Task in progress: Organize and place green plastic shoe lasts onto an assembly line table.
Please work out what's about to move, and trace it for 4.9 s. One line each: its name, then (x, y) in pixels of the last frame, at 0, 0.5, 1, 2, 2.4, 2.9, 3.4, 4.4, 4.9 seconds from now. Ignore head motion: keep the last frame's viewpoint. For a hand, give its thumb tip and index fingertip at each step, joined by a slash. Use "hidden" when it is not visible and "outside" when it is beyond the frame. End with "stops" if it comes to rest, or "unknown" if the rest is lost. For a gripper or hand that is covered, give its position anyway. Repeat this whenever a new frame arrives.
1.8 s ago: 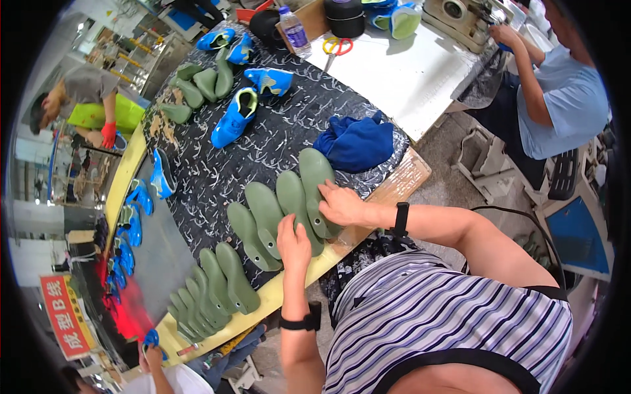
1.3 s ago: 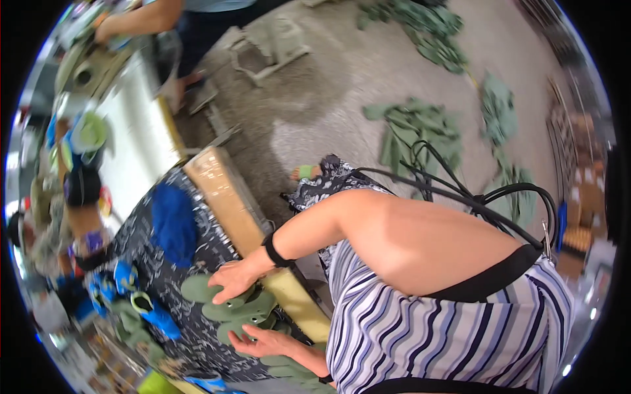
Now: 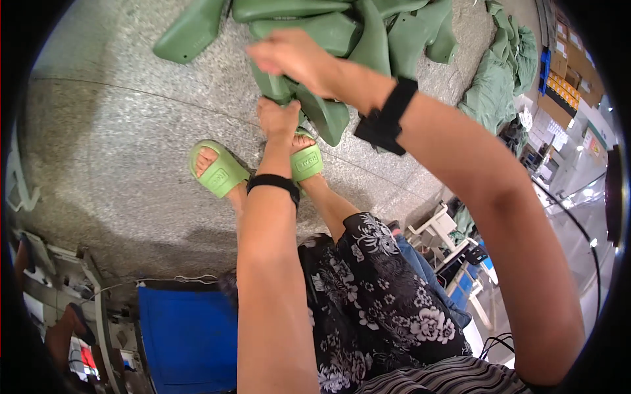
green plastic shoe last: (270, 79) (248, 123) (230, 366) outside outside outside outside outside outside
green plastic shoe last: (189, 32) (204, 43) (269, 305) outside outside outside outside outside outside
green plastic shoe last: outside outside outside outside outside outside outside outside (330, 393)
left hand: (296, 100)/(270, 102) (265, 137)/(246, 128) (254, 353)/(233, 319) outside outside outside outside (316, 393)/(325, 392) (328, 388)/(338, 388)
right hand: (253, 57)/(259, 60) (211, 24)/(211, 3) (240, 268)/(236, 227) outside outside outside outside outside outside

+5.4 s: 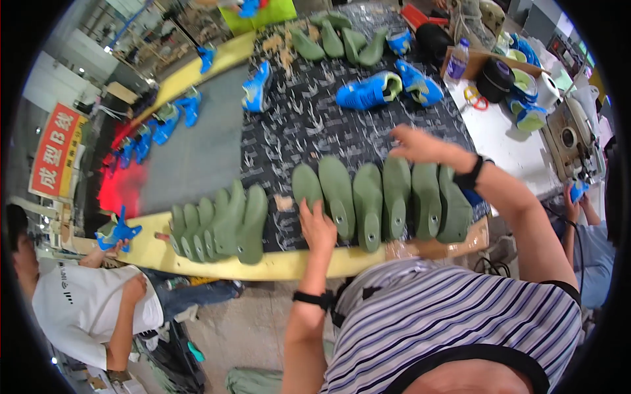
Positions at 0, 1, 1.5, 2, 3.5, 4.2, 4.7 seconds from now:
green plastic shoe last: (426, 199) (426, 199) (426, 199) (426, 199) (425, 187) (349, 203) (346, 192)
green plastic shoe last: (454, 209) (454, 209) (454, 209) (454, 209) (453, 206) (436, 184) (320, 74)
green plastic shoe last: (308, 191) (286, 206) (287, 213) stops
green plastic shoe last: (337, 195) (334, 101) (294, 40) stops
green plastic shoe last: (369, 205) (369, 205) (369, 205) (353, 201) (318, 220) stops
green plastic shoe last: (396, 195) (396, 195) (396, 196) (388, 206) (315, 35) stops
left hand: (325, 215)/(318, 201) (297, 237)/(284, 218) (378, 232)/(363, 208) (358, 233)/(355, 217) (438, 238)/(435, 208) (354, 247)/(355, 231) (360, 232)/(359, 215)
right hand: (393, 154)/(392, 136) (361, 114)/(357, 116) (390, 167)/(392, 149) (393, 168)/(398, 166) (450, 187)/(439, 157) (450, 144)/(450, 138) (339, 75)/(337, 77)

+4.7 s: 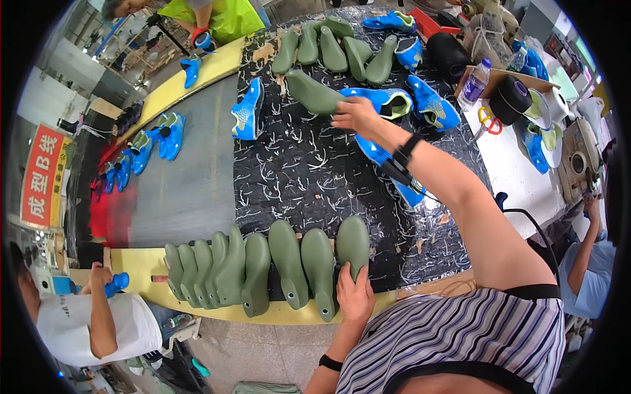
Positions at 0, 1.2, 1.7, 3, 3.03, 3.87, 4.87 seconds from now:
green plastic shoe last: (353, 248) (352, 249) (343, 260) (338, 332) (338, 332) hidden hidden
green plastic shoe last: (314, 94) (276, 85) (276, 85) hidden hidden hidden hidden
blue shoe with green lining: (380, 102) (207, 177) (203, 197) hidden hidden hidden hidden
blue shoe with green lining: (433, 103) (229, 193) (186, 249) hidden hidden hidden hidden
blue shoe with grey sole: (391, 172) (391, 172) (344, 190) hidden hidden hidden hidden
left hand: (367, 281)/(365, 266) (369, 280)/(367, 266) (366, 277)/(363, 261) (407, 360)/(405, 359) (406, 362)/(404, 360) outside (416, 371)/(419, 373)
right hand: (339, 102)/(335, 103) (222, 156)/(231, 138) (373, 162)/(379, 162) (346, 347)/(342, 341) (348, 352)/(344, 346) (353, 367)/(348, 362) (407, 373)/(409, 370)

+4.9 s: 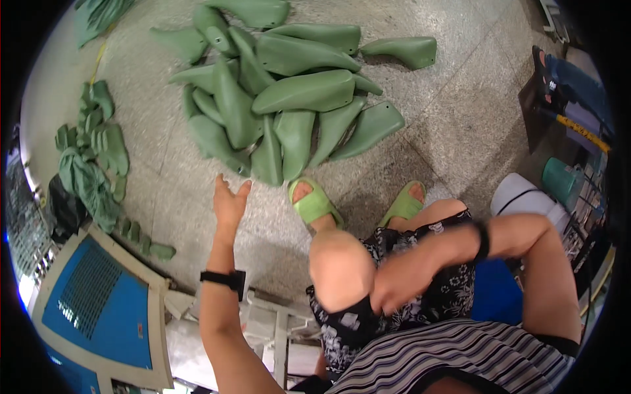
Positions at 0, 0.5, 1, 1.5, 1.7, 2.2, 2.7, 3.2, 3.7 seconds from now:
green plastic shoe last: (217, 143) (261, 157) (465, 104) (477, 92) (483, 94) (480, 96) (490, 108) (482, 118) (482, 118)
green plastic shoe last: (402, 51) (402, 51) (402, 51) (412, 44) (418, 36) (434, 76) (471, 113) (466, 116) (466, 116)
green plastic shoe last: (371, 130) (371, 130) (371, 130) (371, 130) (371, 130) (371, 130) (371, 130) (371, 149) (391, 160)
green plastic shoe last: (307, 92) (307, 92) (307, 92) (307, 92) (307, 92) (307, 92) (307, 92) (307, 92) (322, 90)
left hand: (243, 187)/(227, 182) (229, 186)/(223, 182) (424, 112)/(416, 108) (410, 36)/(392, 44) (410, 24)/(395, 27) (424, 60)/(396, 58) (405, 109)/(402, 99) (303, 116)/(312, 98) (323, 105)/(334, 69)
right hand: (390, 309)/(384, 303) (415, 86)/(412, 80) (450, 118)/(462, 102) (448, 115)/(464, 102) (452, 116)/(467, 102) (450, 112)/(464, 100) (447, 114)/(466, 103) (375, 151)/(374, 123) (405, 174)/(414, 163)

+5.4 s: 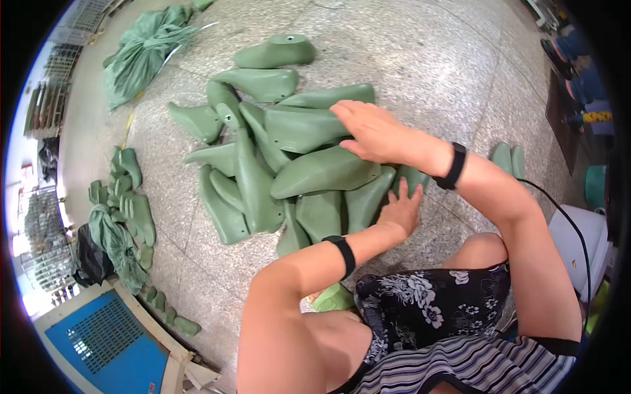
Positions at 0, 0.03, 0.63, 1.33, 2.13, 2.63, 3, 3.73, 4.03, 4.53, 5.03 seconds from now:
green plastic shoe last: (411, 182) (411, 181) (413, 170) (425, 184) (464, 162) stops
green plastic shoe last: (308, 129) (308, 128) (458, 127) (453, 183) (487, 164) stops
green plastic shoe last: (326, 171) (326, 171) (326, 171) (326, 171) (326, 171) (321, 175) (322, 183) (408, 116) (403, 106) (396, 111) (396, 111)
green plastic shoe last: (255, 185) (255, 185) (255, 185) (255, 185) (255, 185) (255, 185) (255, 185) (261, 183) (298, 191) (447, 111) (417, 100)
green plastic shoe last: (320, 215) (320, 215) (320, 215) (320, 215) (320, 215) (320, 215) (320, 235) (320, 221) stops
left hand: (413, 219)/(416, 185) (415, 218)/(418, 184) (411, 214)/(414, 181) (440, 221)/(428, 184) (284, 215)/(287, 207) (292, 214)/(294, 208) (334, 202)/(330, 201) (274, 203)/(239, 189) (306, 224)/(298, 197) (451, 151)/(441, 151) (317, 234)/(310, 218)
right hand: (359, 142)/(354, 113) (341, 142)/(334, 114) (494, 129)/(488, 106) (459, 206)/(457, 176) (468, 184)/(468, 166) (369, 177)/(353, 141) (343, 201)/(343, 168) (425, 113)/(406, 123) (428, 140)/(423, 134) (456, 108)/(453, 97) (426, 118)/(433, 92)

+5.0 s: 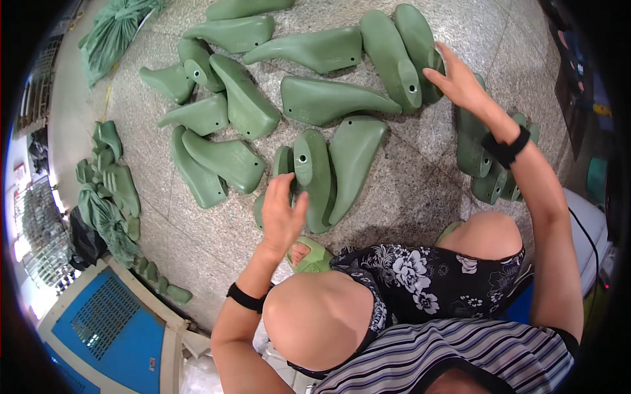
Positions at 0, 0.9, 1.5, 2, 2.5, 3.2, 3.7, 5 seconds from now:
green plastic shoe last: (354, 163) (401, 160) stops
green plastic shoe last: (314, 179) (312, 192) (370, 184) (370, 179) (344, 187) stops
green plastic shoe last: (275, 184) (275, 184) (275, 184) (270, 187) (303, 183) (307, 184) (320, 188) (322, 186)
green plastic shoe last: (227, 161) (227, 161) (227, 161) (227, 161) (227, 161) (224, 168) (288, 188) (287, 188)
left hand: (300, 193)/(291, 175) (313, 209)/(314, 174) (294, 201)/(282, 177) (262, 213)/(257, 181) (304, 196)/(285, 178) (232, 180)/(237, 169) (280, 214)/(278, 216) (259, 72)/(226, 69)
right hand: (430, 69)/(438, 42) (410, 183)/(416, 148) (400, 177)/(413, 149) (371, 216)/(365, 200) (321, 190)/(327, 178) (339, 210)/(322, 188) (335, 207)/(328, 187) (348, 208)/(341, 191)

